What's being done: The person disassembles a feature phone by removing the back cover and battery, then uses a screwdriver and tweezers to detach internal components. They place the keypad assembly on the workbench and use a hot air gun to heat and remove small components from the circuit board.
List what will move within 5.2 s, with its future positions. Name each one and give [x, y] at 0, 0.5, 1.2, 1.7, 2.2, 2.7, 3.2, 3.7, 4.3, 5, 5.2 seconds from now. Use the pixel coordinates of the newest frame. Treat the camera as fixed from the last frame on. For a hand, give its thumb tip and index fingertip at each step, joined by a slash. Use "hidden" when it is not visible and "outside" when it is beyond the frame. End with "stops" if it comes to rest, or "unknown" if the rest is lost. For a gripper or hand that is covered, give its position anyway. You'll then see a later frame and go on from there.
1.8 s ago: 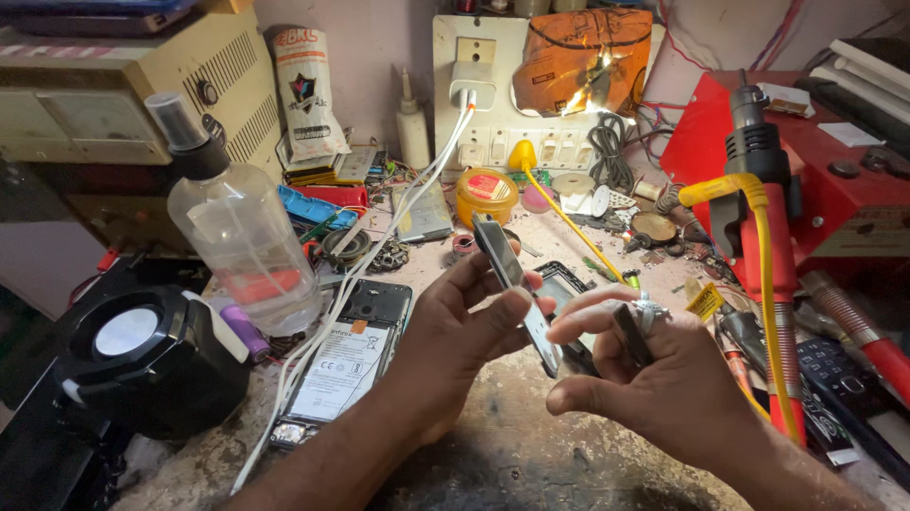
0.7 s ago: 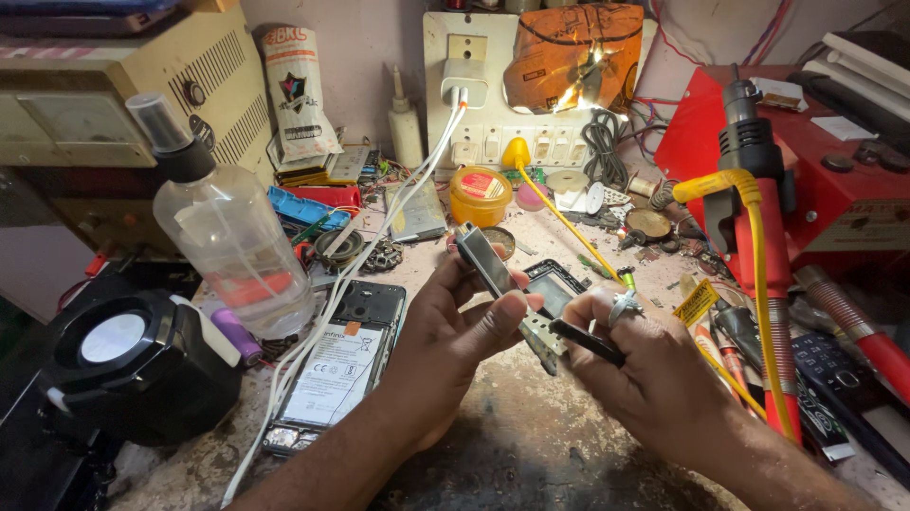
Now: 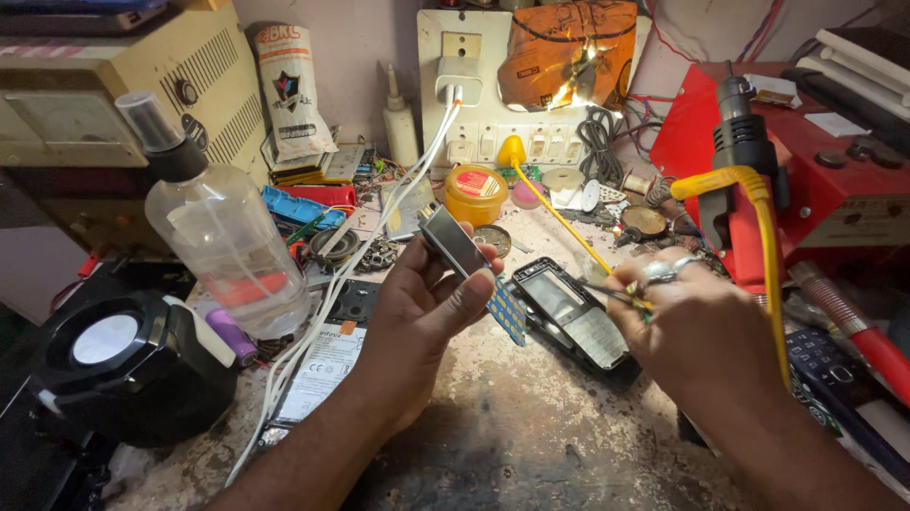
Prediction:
blue phone circuit board with screen: [475, 273] [480, 276] [478, 368] [515, 379] [509, 388] stops
black tweezers: [614, 292] [593, 302] [621, 273] [594, 319] [566, 371] [532, 279] [445, 242] [457, 242] [457, 214] [429, 272] [480, 303]
black phone front housing with keypad: [573, 314] [573, 290] [573, 282] stops
red and black hot air gun: [748, 192] [748, 192] [748, 192] [748, 192] [748, 192] [748, 192] [748, 192] [748, 198] outside [763, 76] [741, 157]
left hand: [485, 280]/[476, 241] [486, 296]/[475, 231] [495, 331]/[491, 298] [519, 362]/[522, 309] [465, 322]/[477, 270] [530, 299]/[545, 263] [428, 207]/[443, 213] [465, 231]/[457, 203] [478, 221]/[468, 201] [453, 283]/[449, 285] [514, 363]/[476, 325]
right hand: [601, 312]/[610, 280] [565, 350]/[605, 272] [595, 299]/[575, 305] [554, 371]/[548, 311] [557, 416]/[534, 323] [527, 346]/[539, 296] [814, 239]/[728, 256] [819, 281]/[747, 232] outside [841, 210]/[819, 227] [824, 155]/[804, 177]

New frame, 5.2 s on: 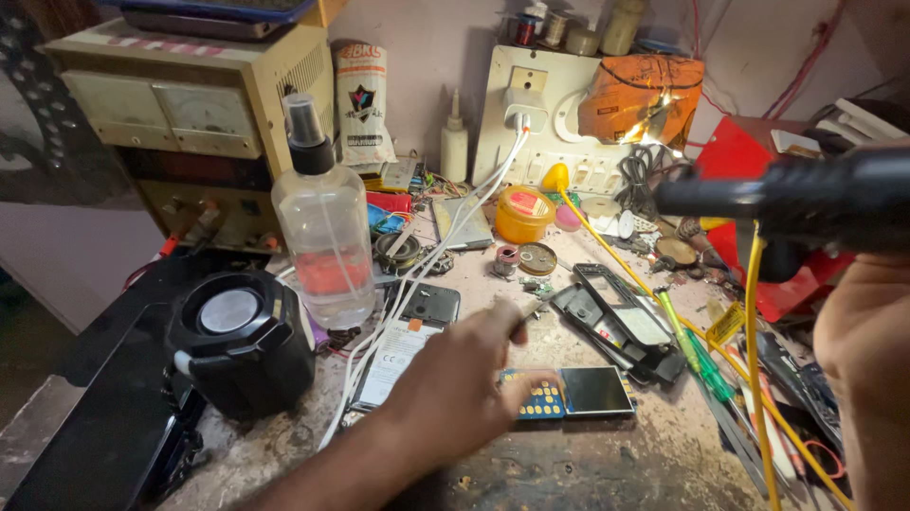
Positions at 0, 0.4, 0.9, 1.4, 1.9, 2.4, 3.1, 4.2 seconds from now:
blue phone circuit board with screen: [567, 393] [583, 417] stops
black tweezers: [520, 315] [533, 360] [503, 269] [483, 208] [535, 163] [516, 176] [490, 194] [487, 326]
red and black hot air gun: [846, 196] [825, 278] [895, 256] outside outside outside outside [715, 327]
left hand: [552, 373]/[514, 336] [557, 408]/[516, 355] [563, 221]/[491, 164] [495, 220]/[455, 193] [528, 189]/[521, 190] [516, 196]/[510, 178] [501, 198]/[489, 188] [494, 334]/[486, 318]
right hand: [850, 205]/[828, 224] [844, 266]/[813, 279] [896, 253]/[846, 262] [873, 247]/[838, 252] [864, 253]/[828, 259] [835, 252]/[803, 263] [826, 252]/[800, 256] [679, 287]/[652, 269]

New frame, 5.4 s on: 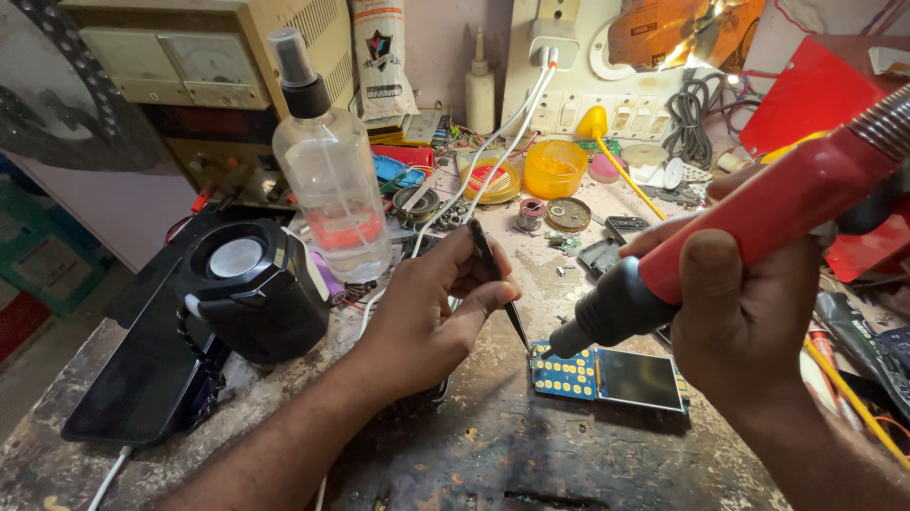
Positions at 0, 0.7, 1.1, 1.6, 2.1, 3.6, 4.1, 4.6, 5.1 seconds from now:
black tweezers: [500, 285] [511, 286] [509, 286] [510, 287] [497, 276] [507, 258] [515, 269] [513, 272] [511, 277]
red and black hot air gun: [711, 241] [666, 174] [672, 185] [666, 189] [659, 189] [672, 176] [667, 176] [663, 178] [655, 188]
left hand: [506, 290]/[500, 270] [516, 296]/[509, 274] [518, 294]/[511, 272] [518, 298]/[512, 277] [504, 280]/[496, 258] [519, 289]/[514, 246] [523, 299]/[522, 258] [524, 305]/[520, 269] [522, 309]/[518, 274]
right hand: [703, 239]/[704, 195] [693, 126]/[663, 150] [664, 161]/[697, 115] [652, 171]/[659, 170] [639, 182]/[681, 127] [684, 162]/[763, 84] [675, 156]/[752, 83] [671, 165]/[754, 92] [656, 176]/[738, 95]

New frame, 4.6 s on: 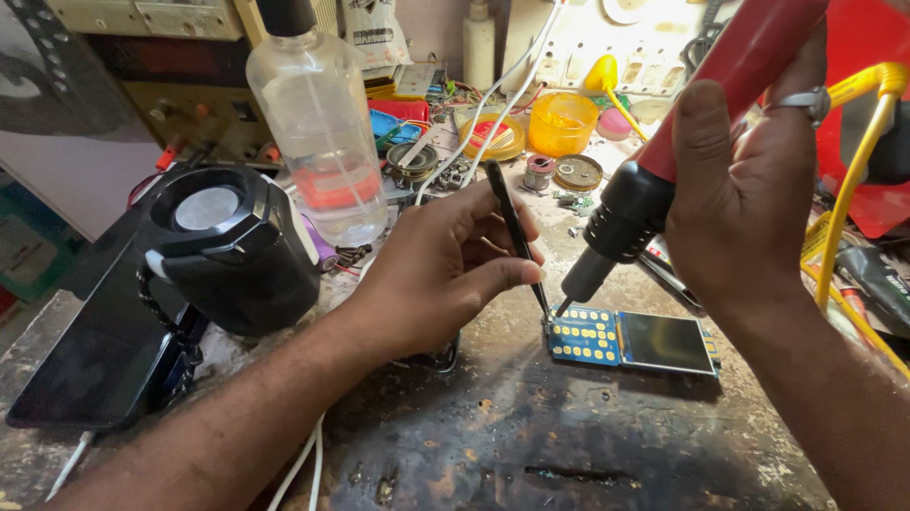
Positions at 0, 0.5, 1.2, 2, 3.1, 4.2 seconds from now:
right hand: [694, 114]/[786, 30] [679, 125]/[771, 31] [674, 116]/[767, 23] [686, 124]/[757, 36] [693, 129]/[753, 45] [704, 138]/[756, 56]

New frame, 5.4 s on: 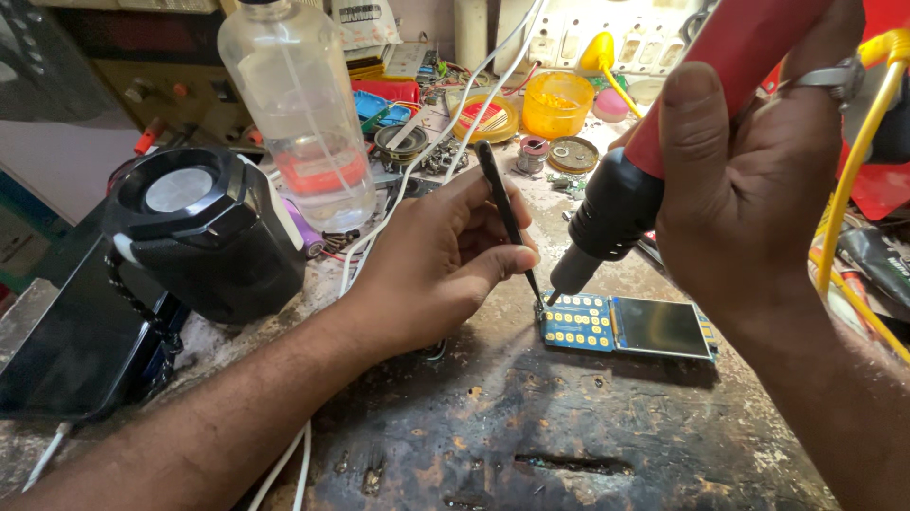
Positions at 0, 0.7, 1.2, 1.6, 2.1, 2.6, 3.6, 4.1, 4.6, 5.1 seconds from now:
right hand: [691, 101]/[757, 15] [681, 111]/[778, 11] [687, 93]/[742, 42] [685, 112]/[765, 22] [683, 112]/[775, 14] [687, 110]/[760, 22] [684, 108]/[783, 12] [682, 104]/[778, 16] [685, 107]/[777, 16] [675, 105]/[771, 14]

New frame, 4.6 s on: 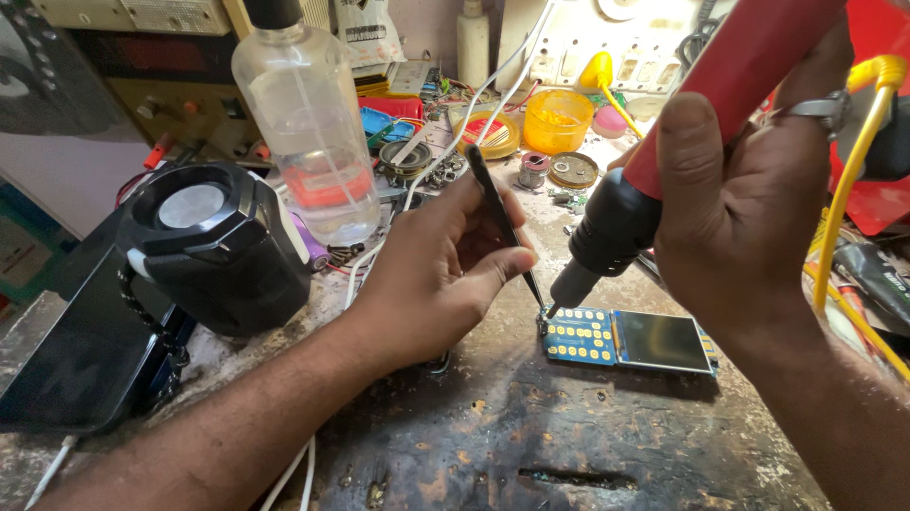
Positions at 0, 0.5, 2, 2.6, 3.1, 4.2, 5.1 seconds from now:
right hand: [683, 126]/[770, 39] [673, 124]/[764, 38] [684, 124]/[770, 43] [681, 120]/[778, 30] [683, 122]/[771, 30] [679, 138]/[771, 38] [689, 121]/[788, 24]

